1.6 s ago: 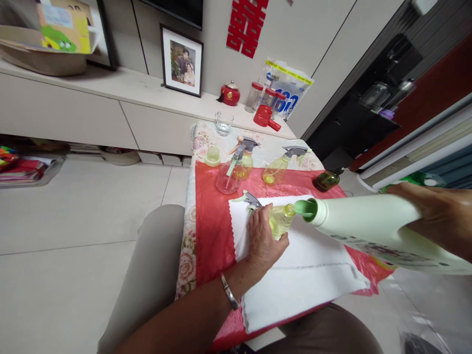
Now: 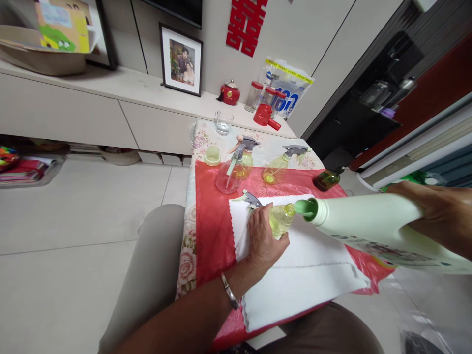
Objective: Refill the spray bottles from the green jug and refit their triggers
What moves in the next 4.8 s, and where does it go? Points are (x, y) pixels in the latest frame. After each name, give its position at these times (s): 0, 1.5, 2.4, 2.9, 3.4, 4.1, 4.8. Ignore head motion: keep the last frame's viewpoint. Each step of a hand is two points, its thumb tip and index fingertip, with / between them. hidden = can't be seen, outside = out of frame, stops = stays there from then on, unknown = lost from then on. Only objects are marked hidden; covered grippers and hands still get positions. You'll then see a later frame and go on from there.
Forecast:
pale green detergent jug: (380, 228) (335, 202) (365, 212) stops
yellow spray bottle: (280, 219) (284, 221) (236, 205) (230, 207) (253, 217) (262, 224) (284, 235)
grey spray trigger: (251, 200) (251, 200) (255, 201) (251, 206) (274, 226) (365, 206) (377, 212)
left hand: (278, 231)/(273, 205) (284, 229)/(279, 201) (250, 215)/(230, 184) (240, 218)/(224, 189) (258, 230)/(246, 203) (263, 239)/(254, 206) (282, 251)/(278, 217)
right hand: (403, 227)/(391, 201) (340, 211)/(343, 208) (257, 211)/(258, 204) (252, 216)/(254, 198) (286, 227)/(279, 218) (346, 216)/(353, 205) (341, 221)/(361, 205)

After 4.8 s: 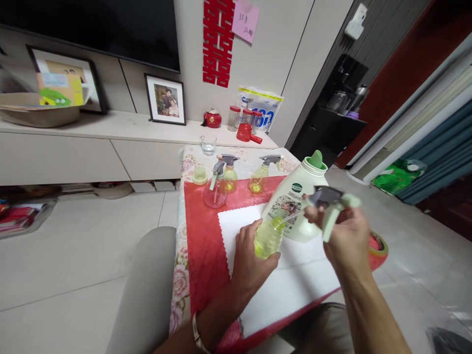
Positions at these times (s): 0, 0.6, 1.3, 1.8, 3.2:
yellow spray bottle: (269, 237) (271, 242) (269, 243) (268, 242) (273, 249)
grey spray trigger: (327, 200) (295, 221) (282, 207) (285, 211) (292, 218)
left hand: (270, 253)/(261, 221) (273, 256)/(263, 224) (271, 255)/(262, 224) (270, 255)/(261, 223) (283, 272)/(274, 230)
right hand: (302, 213)/(319, 197) (282, 230)/(280, 213) (278, 227)/(276, 215) (277, 230)/(275, 214) (288, 231)/(280, 220)

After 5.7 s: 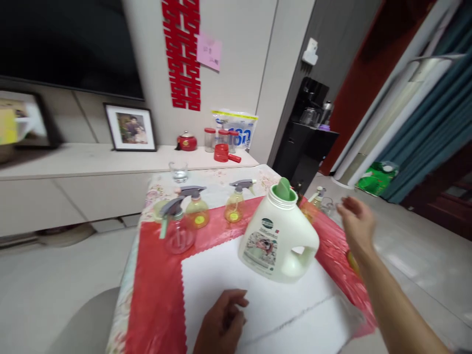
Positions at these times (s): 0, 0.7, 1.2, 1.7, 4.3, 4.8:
pale green detergent jug: (277, 237) (277, 237) (277, 237) hidden (283, 229) (306, 227)
yellow spray bottle: (235, 208) (235, 208) (232, 210) (219, 262) (230, 265) (230, 265)
grey spray trigger: (243, 185) (243, 185) (245, 185) (226, 224) (217, 248) (217, 248)
left hand: (247, 310)/(246, 297) (222, 278)/(223, 260) (218, 277)/(221, 258) (231, 279)/(202, 250) (236, 294)/(219, 256) (226, 291)/(212, 260)
right hand: (335, 199)/(343, 194) (220, 207)/(232, 198) (233, 188)/(241, 186) (206, 250)/(215, 239) (298, 240)/(302, 234) (324, 241)/(330, 232)

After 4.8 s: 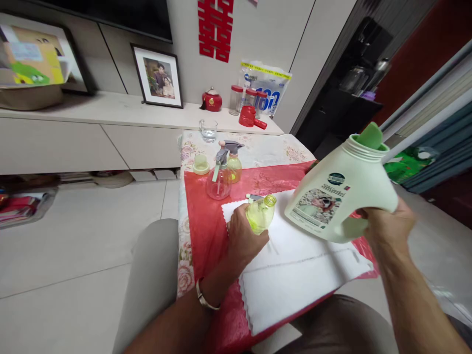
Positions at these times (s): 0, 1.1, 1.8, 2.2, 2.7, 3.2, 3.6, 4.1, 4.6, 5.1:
pale green detergent jug: (339, 192) (354, 222) (350, 219) (352, 216) (354, 213) (355, 211) (356, 208) stops
right hand: (360, 203)/(368, 197) (378, 212)/(369, 196) (371, 209)/(361, 192) (375, 205)/(363, 185) (377, 202)/(368, 186) (380, 202)/(371, 185) (382, 199)/(372, 181) (378, 198)/(368, 178) stops

